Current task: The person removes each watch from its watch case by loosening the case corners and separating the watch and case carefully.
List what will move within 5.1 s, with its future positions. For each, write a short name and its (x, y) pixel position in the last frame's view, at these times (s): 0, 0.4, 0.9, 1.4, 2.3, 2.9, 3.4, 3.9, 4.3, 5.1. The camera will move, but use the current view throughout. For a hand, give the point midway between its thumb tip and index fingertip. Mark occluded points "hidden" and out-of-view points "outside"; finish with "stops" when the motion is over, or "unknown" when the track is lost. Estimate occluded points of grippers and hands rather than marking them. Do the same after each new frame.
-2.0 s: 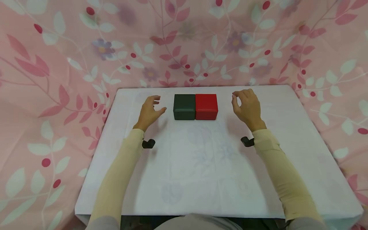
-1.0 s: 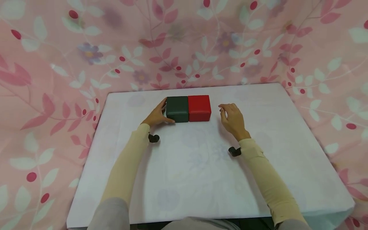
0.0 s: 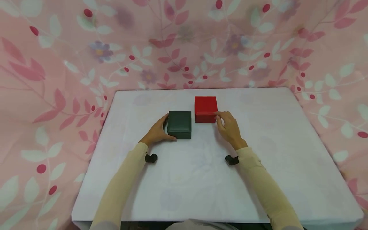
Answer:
green watch case: (179, 125) (177, 133) (175, 136) (175, 130) (175, 130) (175, 130) (175, 125) stops
left hand: (171, 126) (169, 135) (168, 137) (167, 131) (167, 132) (167, 132) (167, 133) (166, 130) (170, 132) (174, 132)
right hand: (214, 115) (191, 128) (182, 134) (182, 128) (182, 127) (181, 122) (186, 108) (187, 112) (187, 114) (187, 115)

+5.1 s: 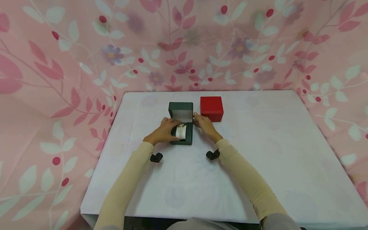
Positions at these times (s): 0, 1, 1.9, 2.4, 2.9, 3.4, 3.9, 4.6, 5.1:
two-tone watch with white dial: (181, 129) (179, 124) (188, 124) (191, 123) (194, 128) (193, 130) (192, 130) (192, 134) (192, 135)
white watch cushion: (181, 132) (180, 127) (188, 128) (191, 127) (191, 132) (189, 132) (188, 134) (187, 137) (188, 138)
left hand: (179, 132) (178, 127) (183, 128) (187, 126) (188, 132) (186, 133) (185, 135) (185, 137) (185, 139)
right hand: (192, 115) (191, 118) (184, 126) (188, 125) (190, 132) (188, 134) (187, 134) (188, 138) (188, 139)

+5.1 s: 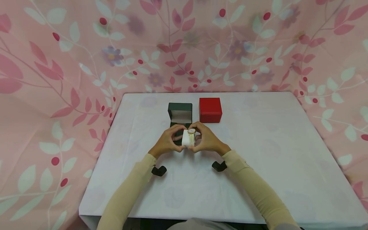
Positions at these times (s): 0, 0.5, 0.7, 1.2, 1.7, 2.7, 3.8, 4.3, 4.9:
two-tone watch with white dial: (191, 135) (204, 129) (209, 127) (205, 127) (204, 131) (197, 130) stops
white watch cushion: (187, 138) (177, 136) (173, 136) (175, 133) (178, 132) stops

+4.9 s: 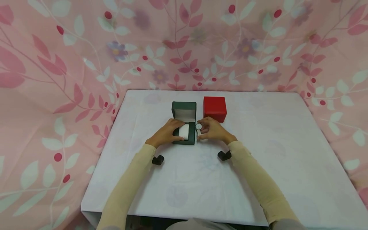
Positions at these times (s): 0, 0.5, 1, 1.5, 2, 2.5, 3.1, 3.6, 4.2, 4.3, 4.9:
red watch case: (214, 109) (214, 109) (214, 109) (214, 109) (214, 109) (215, 110) (219, 116) (225, 125) (230, 130) stops
left hand: (184, 132) (183, 132) (184, 132) (194, 134) (202, 127) (201, 128) (204, 129) (213, 130) (220, 129) stops
right hand: (196, 131) (196, 132) (199, 132) (215, 112) (221, 106) (219, 106) (224, 112) (230, 121) (234, 127) stops

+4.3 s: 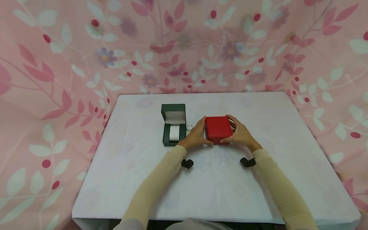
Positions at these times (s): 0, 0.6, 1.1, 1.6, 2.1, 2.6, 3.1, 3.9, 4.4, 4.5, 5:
red watch case: (219, 130) (218, 129) (218, 129) (218, 128) (218, 123) stops
left hand: (209, 130) (211, 130) (212, 131) (212, 131) (211, 131) (210, 131) (213, 131) (216, 131) (217, 133) stops
right hand: (223, 127) (222, 127) (223, 125) (223, 119) (224, 106) stops

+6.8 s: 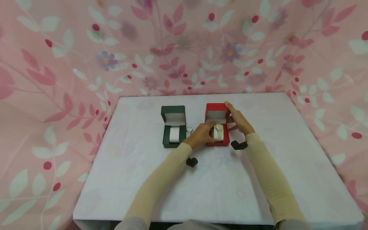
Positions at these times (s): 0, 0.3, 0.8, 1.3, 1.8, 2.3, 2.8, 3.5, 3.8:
right hand: (225, 108) (225, 109) (227, 108) (231, 111) (216, 131) (217, 131) (218, 136) stops

